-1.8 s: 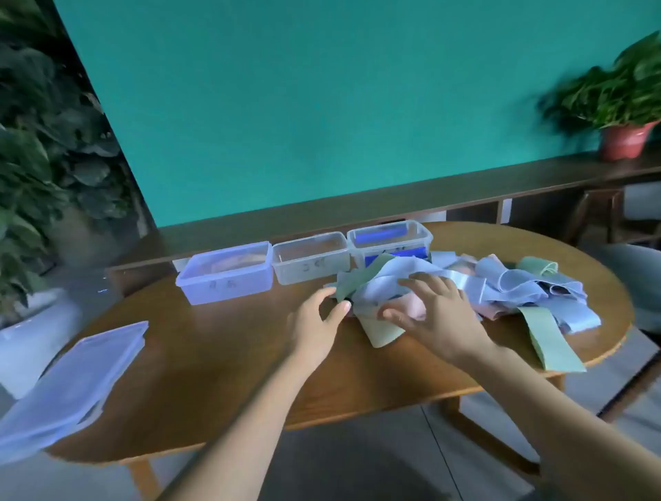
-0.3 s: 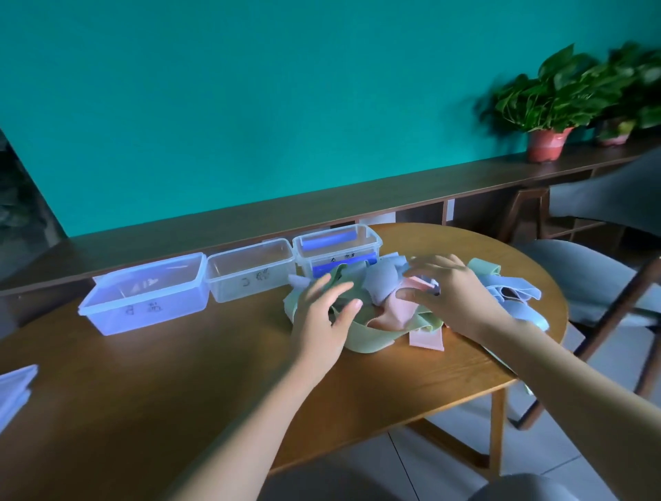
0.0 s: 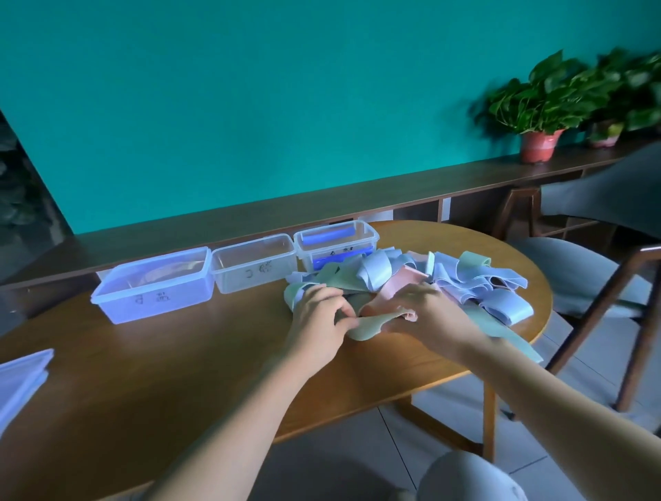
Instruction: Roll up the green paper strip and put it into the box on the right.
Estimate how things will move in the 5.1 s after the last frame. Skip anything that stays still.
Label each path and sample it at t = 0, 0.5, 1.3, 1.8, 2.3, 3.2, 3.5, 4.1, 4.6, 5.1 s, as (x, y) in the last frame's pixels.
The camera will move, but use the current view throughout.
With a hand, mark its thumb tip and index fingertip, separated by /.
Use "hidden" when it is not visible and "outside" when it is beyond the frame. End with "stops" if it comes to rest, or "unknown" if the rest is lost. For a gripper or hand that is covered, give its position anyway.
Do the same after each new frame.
green elastic band: (370, 324) (363, 281) (295, 181) (187, 181) (322, 166) (347, 306) (347, 309) (368, 328) stops
pink elastic band: (398, 284) (398, 284) (342, 358) (244, 377) (324, 327) (339, 338) (334, 347) (336, 232) (379, 218) (372, 274)
left hand: (356, 315)/(352, 315) (343, 265)/(343, 269) (268, 181)/(263, 179) (166, 182)/(160, 180) (298, 173)/(299, 168) (358, 343)/(330, 329) (333, 342)/(325, 325) (319, 188)/(321, 174) (340, 208)/(348, 194) (325, 311)/(329, 305)
right hand: (380, 330)/(378, 313) (389, 274)/(390, 275) (339, 175)/(342, 178) (247, 168)/(253, 173) (359, 167)/(362, 172) (359, 297)/(359, 296) (352, 313)/(342, 299) (358, 211)/(342, 233) (406, 208)/(400, 210) (366, 311)/(360, 312)

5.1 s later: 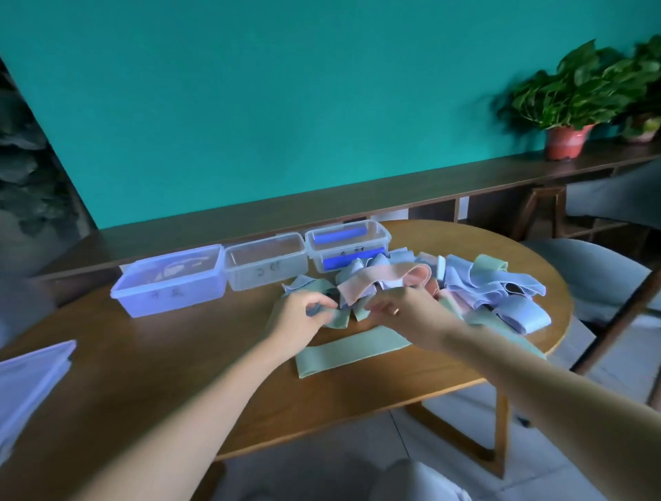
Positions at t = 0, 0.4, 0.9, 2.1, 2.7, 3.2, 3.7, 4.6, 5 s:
green elastic band: (364, 346) (324, 373) (217, 431) (196, 401) (206, 369) (179, 373) stops
left hand: (333, 313)/(337, 307) (308, 357)/(308, 338) (218, 306)/(202, 269) (190, 322)/(190, 313) (189, 315)/(179, 298) (185, 414)/(187, 403) (184, 430)/(182, 427) (186, 424)/(191, 422) (189, 421)/(186, 421)
right hand: (374, 315)/(368, 315) (334, 344)/(326, 340) (225, 321)/(224, 323) (206, 314)/(211, 314) (212, 313)/(214, 310) (196, 414)/(197, 396) (202, 426)/(205, 423) (206, 417)/(201, 420) (201, 417)/(199, 418)

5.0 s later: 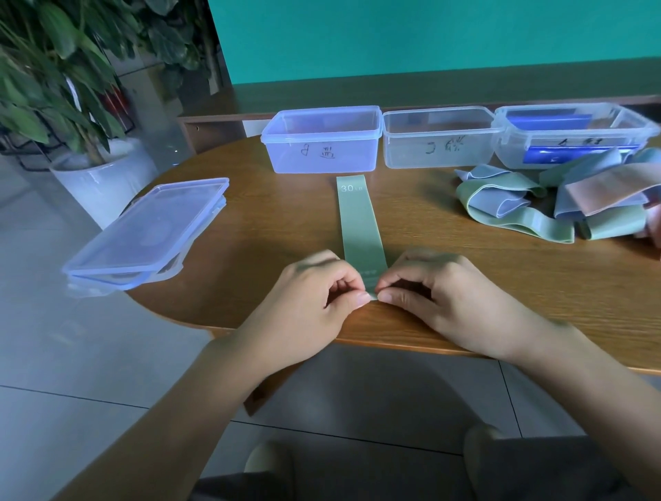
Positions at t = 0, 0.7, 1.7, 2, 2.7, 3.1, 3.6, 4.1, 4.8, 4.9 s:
green elastic band: (360, 238) (361, 242) (360, 233) (360, 233) (360, 228) (359, 224) (358, 226) (358, 234) (355, 224) (355, 224)
left hand: (366, 293)/(360, 292) (359, 290)/(363, 295) (361, 281)/(360, 274) (363, 279)/(362, 266) (361, 266)/(360, 253) (359, 264)/(364, 252) (349, 259)/(359, 244) (352, 265)/(351, 262) (354, 255)/(357, 245) (357, 255)/(356, 242)
right hand: (382, 293)/(376, 294) (380, 290)/(379, 290) (384, 277)/(375, 274) (380, 283)/(373, 275) (386, 271)/(375, 259) (383, 259)/(373, 251) (381, 261)/(369, 248) (383, 263)/(378, 259) (374, 252)/(363, 241) (372, 257)/(361, 237)

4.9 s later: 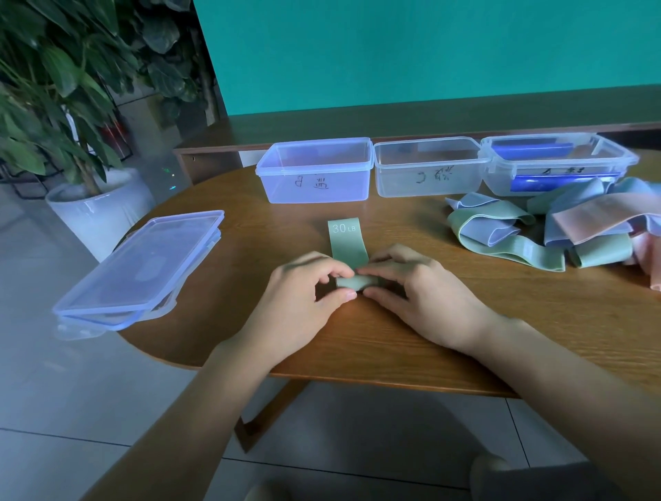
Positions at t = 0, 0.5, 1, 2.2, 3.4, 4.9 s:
green elastic band: (349, 257) (348, 251) (348, 247) (347, 234) (342, 215) (558, 114)
left hand: (352, 289)/(351, 275) (341, 278)/(347, 264) (344, 271)/(346, 250) (341, 240)/(341, 228) (345, 223)/(340, 199) (545, 136)/(532, 122)
right hand: (367, 290)/(356, 269) (365, 269)/(355, 260) (363, 264)/(354, 252) (360, 240)/(353, 223) (351, 217)/(342, 197) (570, 115)/(566, 109)

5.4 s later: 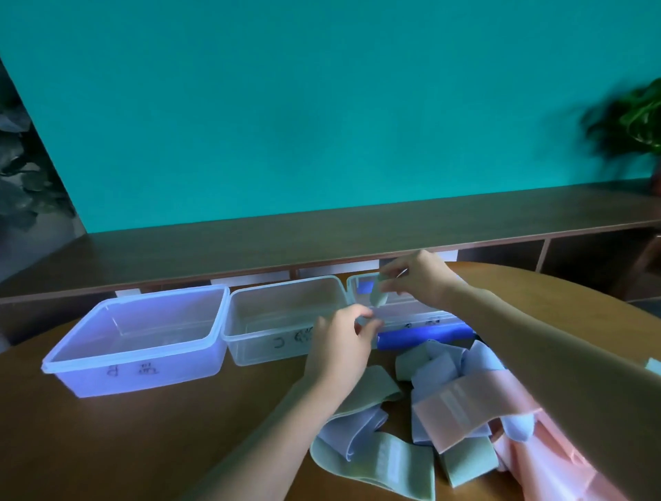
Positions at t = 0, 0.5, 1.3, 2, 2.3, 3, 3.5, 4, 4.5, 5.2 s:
green elastic band: (379, 292) (365, 297) (360, 295) (369, 307) stops
green elastic band: (356, 455) (356, 455) (356, 455) (356, 455) (356, 455) (356, 455) (366, 477) (357, 474) outside hidden
left hand: (378, 317)/(374, 308) (375, 321)/(374, 310) (365, 319)/(376, 316) (354, 324)/(360, 299) (348, 379)/(348, 359) (354, 460)/(355, 438) outside/(380, 472) outside (266, 475)/(251, 462) unknown
right hand: (381, 288)/(382, 279) (361, 298)/(365, 284) (365, 296)/(364, 283) (384, 289)/(382, 280) (407, 298)/(410, 313) (407, 487)/(408, 470) (420, 490)/(402, 471) outside (272, 410)/(298, 370) unknown

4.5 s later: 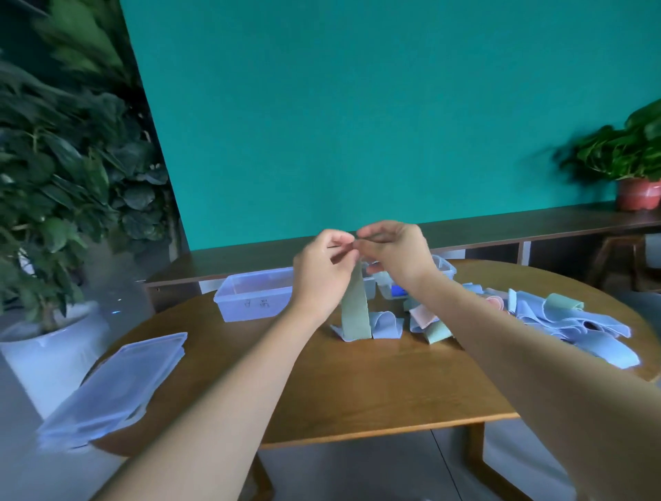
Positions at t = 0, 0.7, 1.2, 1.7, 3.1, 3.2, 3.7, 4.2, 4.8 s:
green elastic band: (354, 305) (303, 343) (275, 405) (286, 406) (278, 374) (276, 373) (272, 375) stops
left hand: (354, 254)/(353, 242) (301, 211)/(296, 198) (248, 280)/(247, 275) (261, 317)/(262, 315) (262, 370)/(265, 364) (261, 386)/(266, 379) (274, 431)/(272, 424) (272, 415)/(266, 424) (271, 420)/(277, 417)
right hand: (354, 242)/(360, 237) (316, 210)/(320, 212) (263, 280)/(269, 278) (275, 319)/(276, 315) (292, 363)/(288, 362) (287, 380)/(284, 378) (289, 435)/(289, 426) (286, 419)/(294, 422) (288, 419)/(281, 420)

